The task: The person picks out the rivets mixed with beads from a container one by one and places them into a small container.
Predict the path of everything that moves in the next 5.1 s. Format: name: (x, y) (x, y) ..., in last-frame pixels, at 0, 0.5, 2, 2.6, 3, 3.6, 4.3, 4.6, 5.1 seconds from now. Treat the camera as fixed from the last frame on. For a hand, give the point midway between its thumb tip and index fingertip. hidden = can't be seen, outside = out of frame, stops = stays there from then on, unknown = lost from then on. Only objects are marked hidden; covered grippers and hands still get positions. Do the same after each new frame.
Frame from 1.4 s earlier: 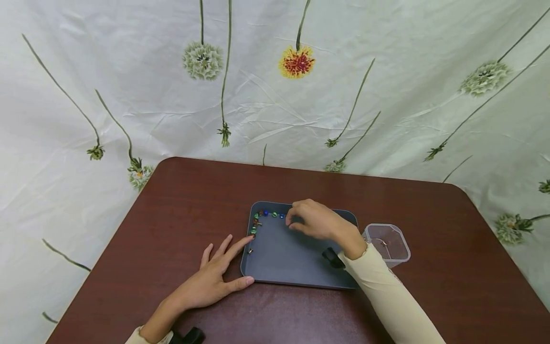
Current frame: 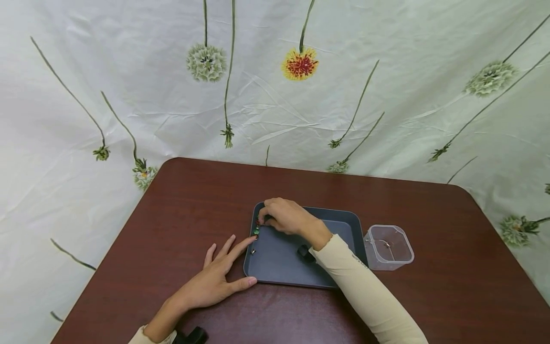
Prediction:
small metal rivet: hidden hidden (275, 224) (293, 220) (305, 219) (322, 222) (345, 227) (359, 229) (380, 236)
right hand: (253, 225) (253, 225) (265, 224) (283, 221) (295, 221) (311, 223) (332, 228) (348, 230) (370, 237)

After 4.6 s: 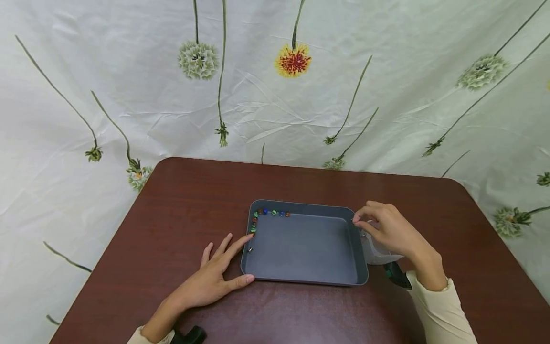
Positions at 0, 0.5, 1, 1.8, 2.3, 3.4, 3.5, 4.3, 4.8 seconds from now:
small metal rivet: (355, 225) (376, 231) (383, 239) hidden hidden hidden hidden hidden hidden
right hand: (344, 226) (365, 233) (369, 232) (361, 234) (343, 238) (303, 239) (295, 240) (254, 240) (241, 247)

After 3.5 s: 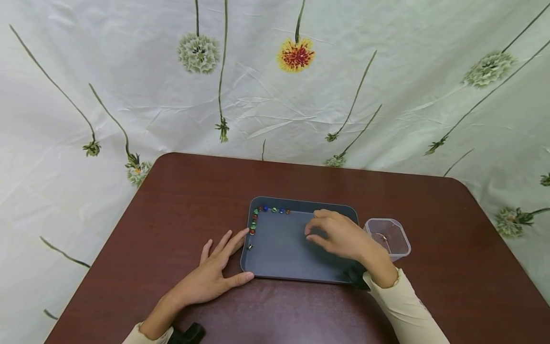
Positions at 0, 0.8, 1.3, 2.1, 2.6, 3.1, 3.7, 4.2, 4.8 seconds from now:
small metal rivet: (250, 247) (250, 247) (250, 247) (251, 247) (253, 251) (251, 253) (251, 253) (257, 245) (286, 225)
right hand: (296, 239) (254, 237) (241, 245) (240, 247) (243, 250) (240, 252) (242, 251) (247, 244) (275, 227)

